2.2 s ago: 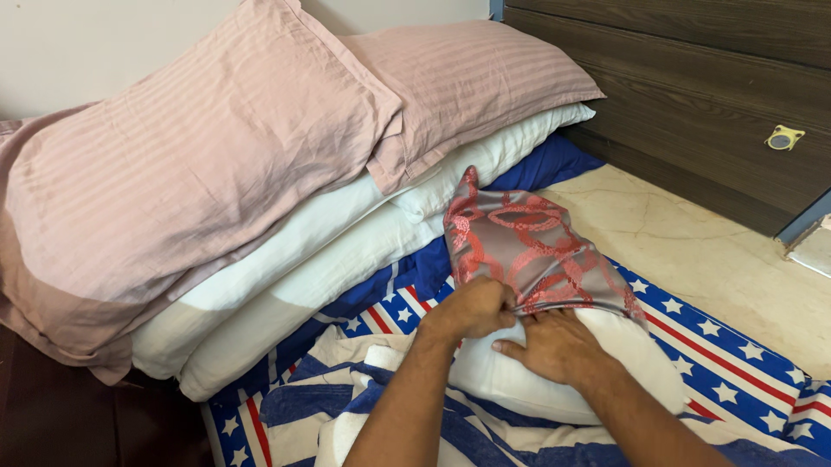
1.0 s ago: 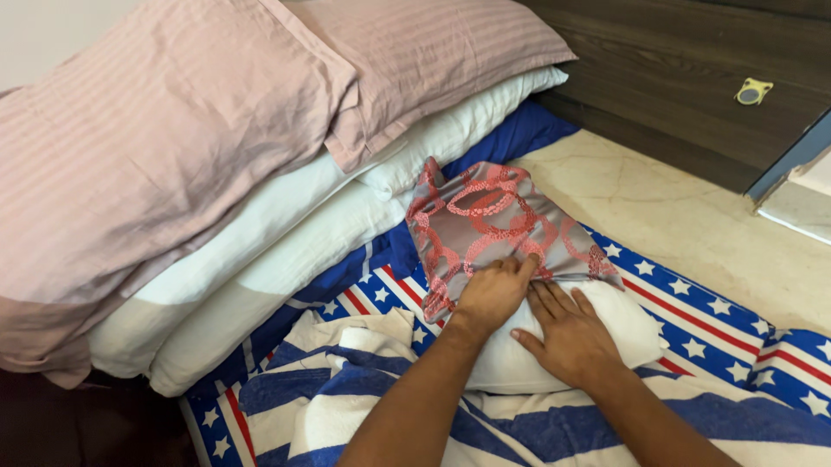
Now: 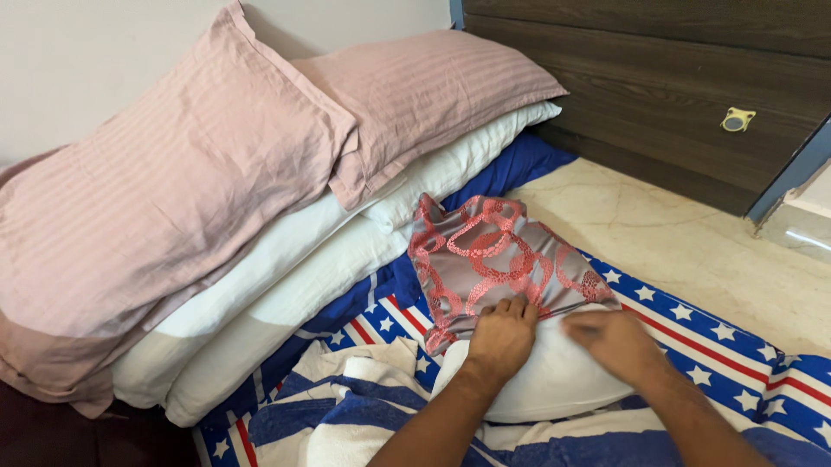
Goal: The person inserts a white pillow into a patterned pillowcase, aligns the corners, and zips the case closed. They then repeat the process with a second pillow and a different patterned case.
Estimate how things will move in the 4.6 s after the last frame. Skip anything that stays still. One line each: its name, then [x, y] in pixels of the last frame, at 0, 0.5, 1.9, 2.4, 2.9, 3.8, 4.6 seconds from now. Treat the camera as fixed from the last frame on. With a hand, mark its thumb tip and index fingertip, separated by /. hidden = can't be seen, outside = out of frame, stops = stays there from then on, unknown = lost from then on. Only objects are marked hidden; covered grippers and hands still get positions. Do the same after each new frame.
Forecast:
white pillow insert: [545, 366] [552, 361] [523, 360] [520, 365] [519, 360] [515, 350] [542, 327]
grey pillowcase with red rings: [496, 266] [489, 261] [498, 225] [502, 223] [494, 226] [487, 216] [521, 196]
left hand: [527, 324]/[526, 313] [536, 301]/[530, 297] [492, 272]/[491, 253] [492, 267]/[489, 266] [496, 274]/[490, 271] [495, 268]/[487, 265] [492, 271]/[497, 246]
right hand: [561, 339]/[563, 321] [577, 343]/[589, 315] [518, 344]/[524, 260] [515, 334]/[511, 276] [499, 317]/[510, 293] [542, 314]/[552, 260] [536, 324]/[514, 262]

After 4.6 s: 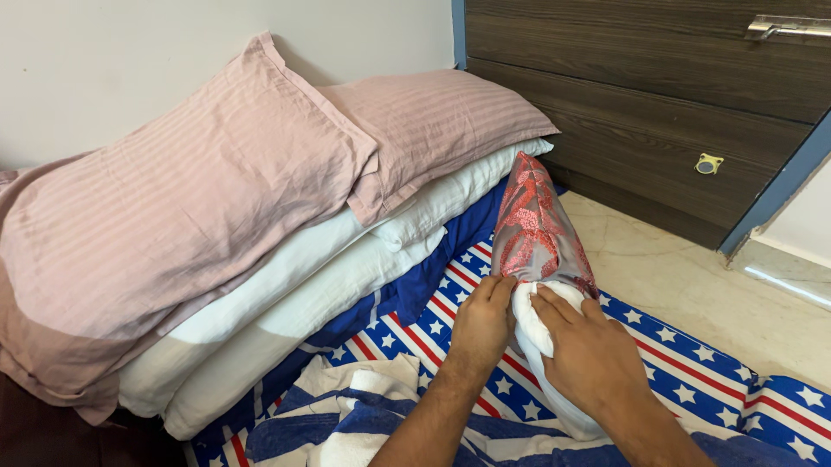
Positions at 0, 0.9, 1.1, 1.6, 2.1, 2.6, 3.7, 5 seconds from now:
white pillow insert: [556, 353] [570, 358] [566, 362] [569, 341] [607, 352] [601, 364] [578, 358] [585, 366]
grey pillowcase with red rings: [535, 233] [538, 240] [536, 240] [528, 234] [546, 261] [540, 275] [531, 278] [537, 282]
left hand: [508, 300]/[513, 277] [513, 302]/[515, 288] [506, 301]/[508, 285] [510, 294]/[518, 269] [500, 317]/[518, 294] [515, 332]/[502, 309] [485, 327]/[491, 311] [501, 323]/[503, 311]
right hand: [550, 351]/[530, 292] [537, 328]/[536, 302] [534, 343]/[529, 296] [576, 331]/[563, 285] [571, 355]/[542, 304] [548, 374]/[525, 324] [522, 364]/[510, 326] [560, 382]/[526, 330]

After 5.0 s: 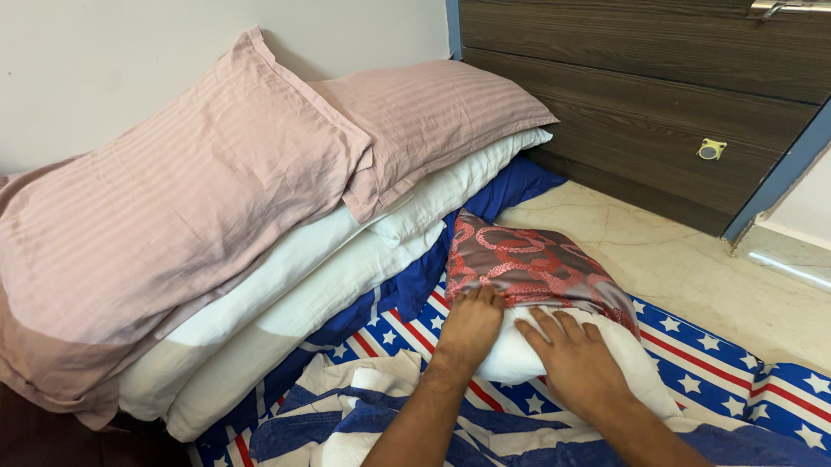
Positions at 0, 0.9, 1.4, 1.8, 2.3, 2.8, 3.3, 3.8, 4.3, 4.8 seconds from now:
white pillow insert: [578, 353] [575, 341] [556, 353] [561, 356] [586, 334] [539, 344] [532, 344] stops
grey pillowcase with red rings: [530, 269] [526, 268] [527, 271] [526, 267] [559, 236] [526, 226] [518, 230] [522, 231] [524, 229] [528, 227]
left hand: [494, 311]/[496, 299] [486, 320]/[491, 311] [485, 323]/[490, 314] [492, 320]/[495, 308] [522, 330]/[520, 318] [501, 310]/[499, 291] [485, 300]/[485, 289] [494, 301]/[490, 295] [502, 314]/[497, 290] [496, 298]/[488, 280]
right hand: [553, 369]/[519, 317] [535, 338]/[524, 317] [555, 370]/[544, 328] [583, 348]/[605, 326] [598, 320]/[604, 260] [536, 342]/[525, 283] [524, 325]/[514, 286] [520, 320]/[519, 299] [514, 336]/[517, 298] [515, 333]/[526, 288]

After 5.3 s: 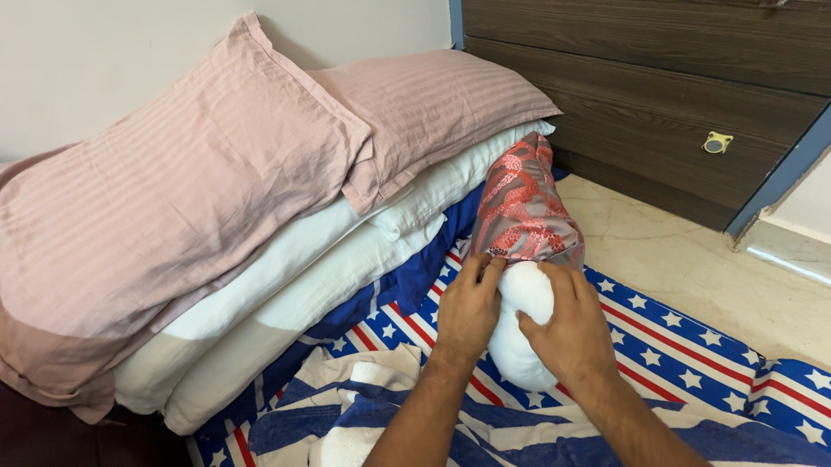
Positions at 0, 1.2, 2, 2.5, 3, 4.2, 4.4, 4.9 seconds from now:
white pillow insert: [525, 327] [523, 333] [550, 311] [590, 322] [582, 325] [592, 325] [582, 320] [579, 322]
grey pillowcase with red rings: [525, 210] [520, 222] [506, 208] [547, 244] [546, 252] [544, 259] stops
left hand: [492, 283]/[499, 259] [513, 279]/[497, 289] [513, 269]/[500, 280] [495, 299]/[495, 269] [501, 294]/[482, 286] [498, 316]/[503, 300] [492, 309]/[491, 294] [493, 316]/[501, 298]
right hand: [521, 317]/[540, 264] [525, 314]/[513, 287] [555, 307]/[570, 273] [555, 319]/[553, 296] [551, 331]/[528, 305] [545, 326]/[529, 306] [548, 335]/[520, 293] [550, 346]/[526, 303]

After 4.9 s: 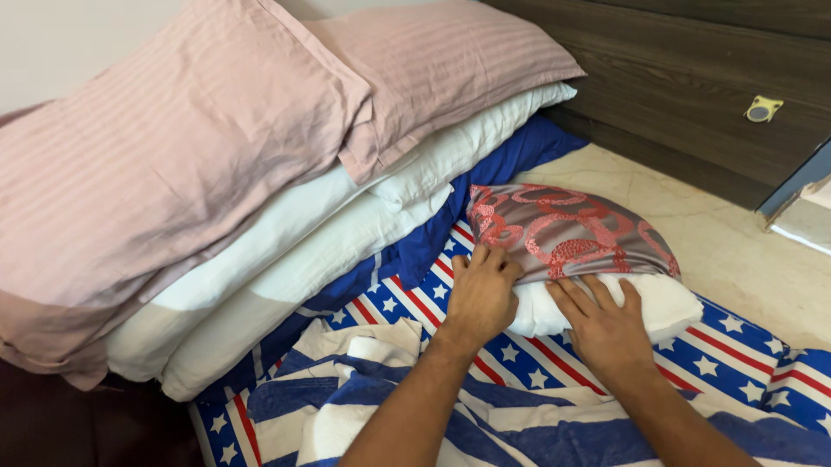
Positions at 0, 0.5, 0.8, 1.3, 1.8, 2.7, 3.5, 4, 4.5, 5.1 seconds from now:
white pillow insert: [605, 305] [601, 311] [596, 314] [600, 318] [589, 329] [551, 317] [571, 312] [569, 312] [594, 310] [606, 310]
grey pillowcase with red rings: [569, 233] [562, 237] [559, 240] [556, 244] [562, 246] [545, 242] [550, 239] [557, 241] stops
left hand: [509, 294]/[520, 274] [527, 285]/[527, 276] [532, 288]/[528, 274] [525, 308]/[527, 295] [528, 307]/[526, 298] [552, 294]/[542, 286] [538, 299]/[537, 285] [514, 298]/[506, 276] [522, 288]/[515, 278] [536, 297]/[531, 276]
right hand: [570, 328]/[547, 281] [553, 329]/[542, 291] [553, 324]/[544, 293] [557, 342]/[544, 297] [603, 329]/[655, 299] [550, 320]/[558, 292] [583, 295]/[609, 292] [605, 295]/[637, 290] [516, 348]/[530, 292] [546, 323]/[547, 291]

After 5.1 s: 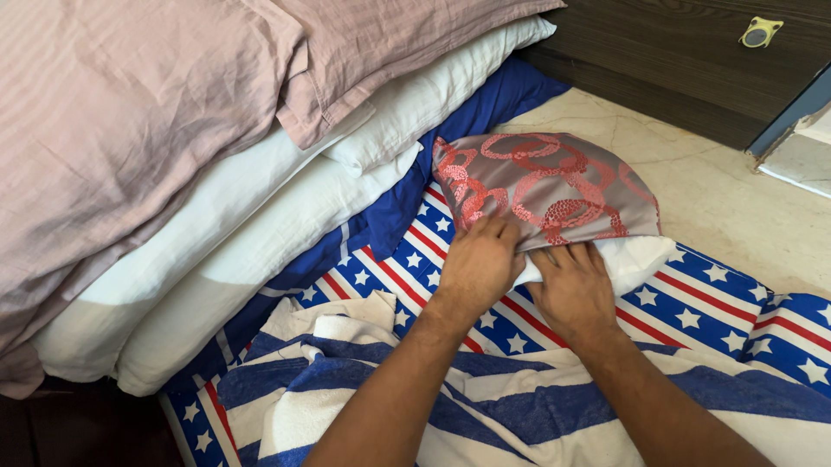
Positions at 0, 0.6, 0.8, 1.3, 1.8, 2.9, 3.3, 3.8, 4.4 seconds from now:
white pillow insert: [597, 263] [608, 265] [614, 259] [603, 265] [591, 237] [594, 236] [589, 238] [586, 228] [587, 229]
grey pillowcase with red rings: [545, 189] [549, 189] [552, 185] [548, 185] [549, 167] [544, 167] stops
left hand: [521, 256]/[514, 233] [529, 261]/[520, 248] [527, 252]/[506, 243] [538, 259]/[520, 247] [496, 217]/[486, 199] [483, 185]/[465, 188] [485, 186]/[464, 190] [481, 190]/[464, 172] [468, 191]/[465, 183]
right hand: [532, 283]/[533, 248] [549, 270]/[556, 250] [562, 252]/[572, 237] [550, 252]/[550, 243] [521, 246]/[543, 206] [518, 222]/[501, 191] [520, 222]/[502, 189] [510, 229]/[500, 190] [509, 234]/[487, 196]

